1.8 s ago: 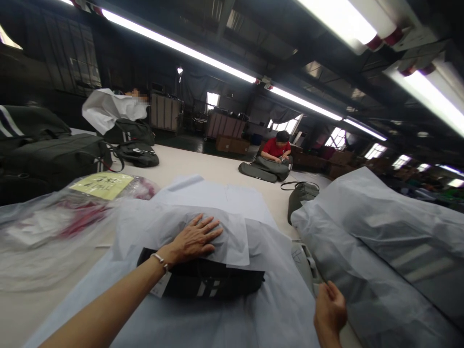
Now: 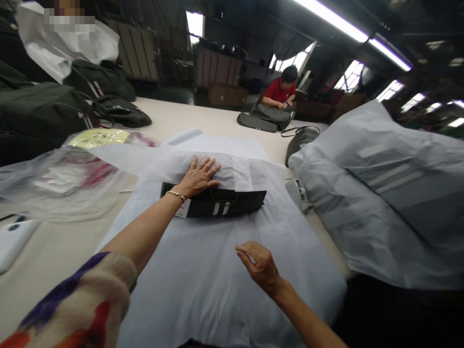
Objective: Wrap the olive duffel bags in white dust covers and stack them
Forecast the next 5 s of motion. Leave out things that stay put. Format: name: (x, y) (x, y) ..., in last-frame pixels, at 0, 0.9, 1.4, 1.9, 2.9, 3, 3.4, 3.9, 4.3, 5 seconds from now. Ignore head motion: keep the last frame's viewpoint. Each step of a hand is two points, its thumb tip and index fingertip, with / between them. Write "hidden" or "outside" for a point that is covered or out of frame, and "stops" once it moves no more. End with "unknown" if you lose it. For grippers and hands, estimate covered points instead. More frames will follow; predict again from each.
white dust cover sheet: (214, 208) (213, 244) (215, 240) (215, 224) (202, 195) (201, 193) (183, 182) (197, 189) (190, 185) (199, 185)
right hand: (240, 255)/(236, 253) outside outside unknown

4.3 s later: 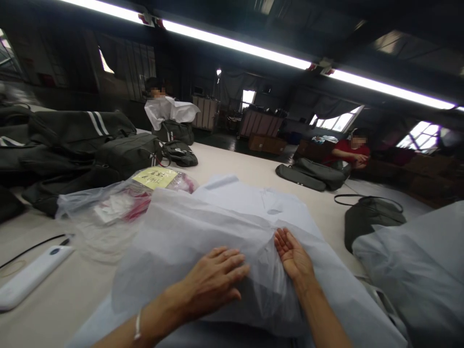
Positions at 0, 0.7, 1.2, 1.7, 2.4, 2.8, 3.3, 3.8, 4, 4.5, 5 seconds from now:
white dust cover sheet: (218, 259) (229, 261) (244, 259) (253, 264) (252, 261) (259, 262) (254, 258) (252, 256) stops
left hand: (236, 279)/(241, 260) (280, 275)/(281, 259) (280, 244)/(277, 243) (288, 230)/(280, 219) (283, 227)/(277, 231) (279, 229)/(276, 233) (277, 222)/(269, 227) (273, 226)/(267, 224) (271, 223)/(265, 223) (269, 223)/(265, 224) (292, 249)/(289, 241)
right hand: (285, 234)/(286, 231) (285, 232)/(286, 228) outside/(394, 346) (403, 313)/(395, 308) (340, 263)/(340, 266) (346, 247)/(341, 240) (283, 241)/(283, 226) stops

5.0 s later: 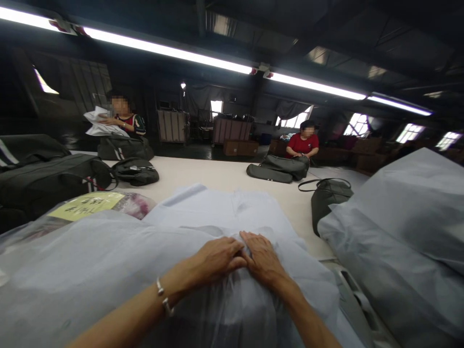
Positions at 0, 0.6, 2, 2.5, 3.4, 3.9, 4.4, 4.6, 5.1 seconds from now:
white dust cover sheet: (199, 280) (196, 278) (212, 280) (214, 280) (193, 283) (190, 275) (190, 273) (188, 274) (189, 278)
piece of clear tape: hidden hidden hidden outside (253, 241) (246, 238) (246, 236) (247, 235) hidden
left hand: (243, 259)/(242, 249) (245, 277)/(244, 245) (241, 268)/(236, 240) (241, 270)/(237, 242) (246, 280)/(242, 248) (249, 283)/(243, 248) stops
right hand: (239, 251)/(240, 235) (289, 241)/(290, 243) (388, 328)/(382, 332) outside (259, 247)/(262, 240) (251, 242)/(251, 235) (249, 245)/(240, 227) (248, 238)/(246, 226) (253, 225)/(256, 226)

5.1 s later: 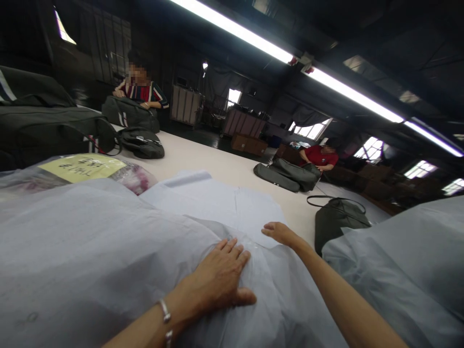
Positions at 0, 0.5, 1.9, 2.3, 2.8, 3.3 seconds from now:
white dust cover sheet: (181, 276) (151, 274) (69, 305) (47, 316) (59, 305) (96, 305)
left hand: (254, 303)/(249, 258) (262, 296)/(250, 254) unknown
right hand: (260, 231)/(261, 232) (247, 243)/(248, 231) (118, 226)/(127, 229) (114, 216)/(127, 223) (126, 205)/(138, 209) (137, 225)/(143, 229)

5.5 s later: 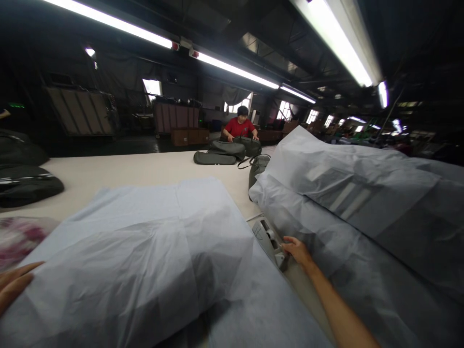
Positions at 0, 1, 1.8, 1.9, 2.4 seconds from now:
white dust cover sheet: hidden (112, 306) (74, 301) (89, 295) (83, 296)
piece of clear tape: hidden (210, 223) (88, 248) (97, 246) (55, 261)
right hand: (283, 244)/(285, 239) (207, 227)/(215, 229) (91, 252)/(103, 243) (98, 246)/(110, 239) (40, 259)/(53, 257)

